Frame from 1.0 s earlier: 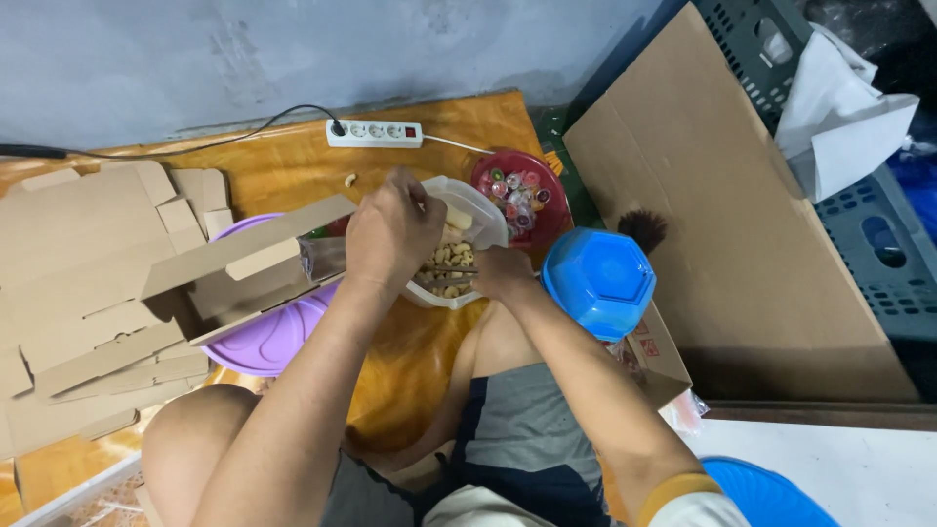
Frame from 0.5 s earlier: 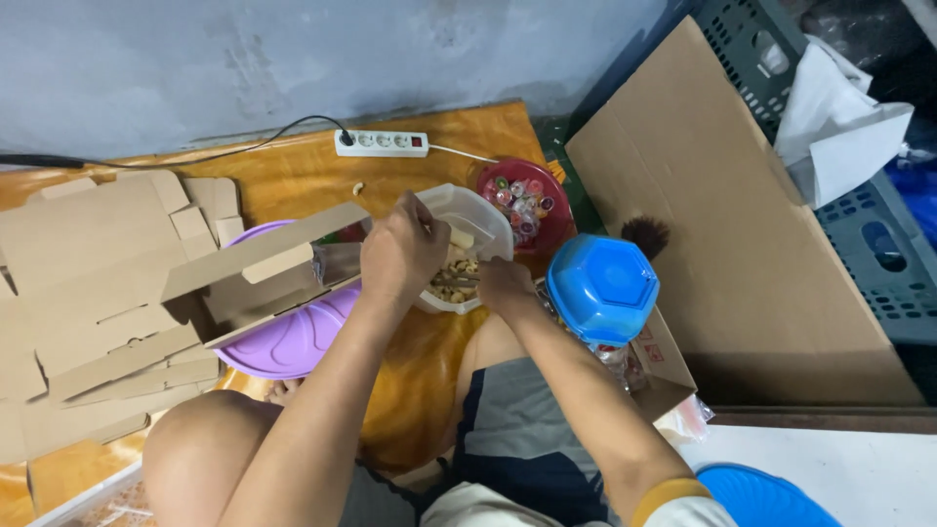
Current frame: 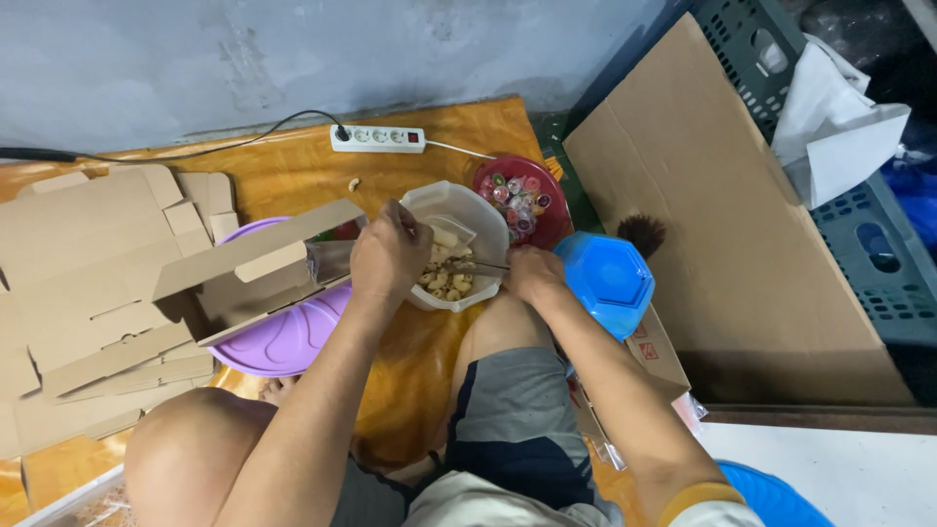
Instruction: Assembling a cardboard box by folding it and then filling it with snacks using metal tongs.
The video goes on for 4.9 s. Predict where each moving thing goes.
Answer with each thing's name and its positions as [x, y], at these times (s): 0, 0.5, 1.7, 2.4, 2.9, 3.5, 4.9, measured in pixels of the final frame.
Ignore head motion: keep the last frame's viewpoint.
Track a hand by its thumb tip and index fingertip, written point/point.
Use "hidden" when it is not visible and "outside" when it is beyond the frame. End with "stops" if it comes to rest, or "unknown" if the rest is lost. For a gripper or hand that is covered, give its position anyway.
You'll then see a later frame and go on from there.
metal tongs: [486, 268] [472, 272] [476, 257] [466, 252] [550, 252] [557, 265] [493, 127]
small clear plastic snack bag: [445, 239] [435, 242] [430, 249] [435, 214] [426, 214] [433, 234] [427, 274]
left hand: [418, 230]/[407, 230] [407, 235]/[397, 232] [413, 251]/[402, 251] [407, 204]/[397, 198] [402, 203]/[391, 202] [407, 214]/[402, 218] [438, 255]/[448, 239]
right hand: [503, 275]/[507, 263] [487, 279]/[497, 268] [495, 263]/[497, 250] [481, 262]/[489, 250] [591, 302]/[591, 277] [615, 322]/[619, 279] [474, 250]/[473, 249]

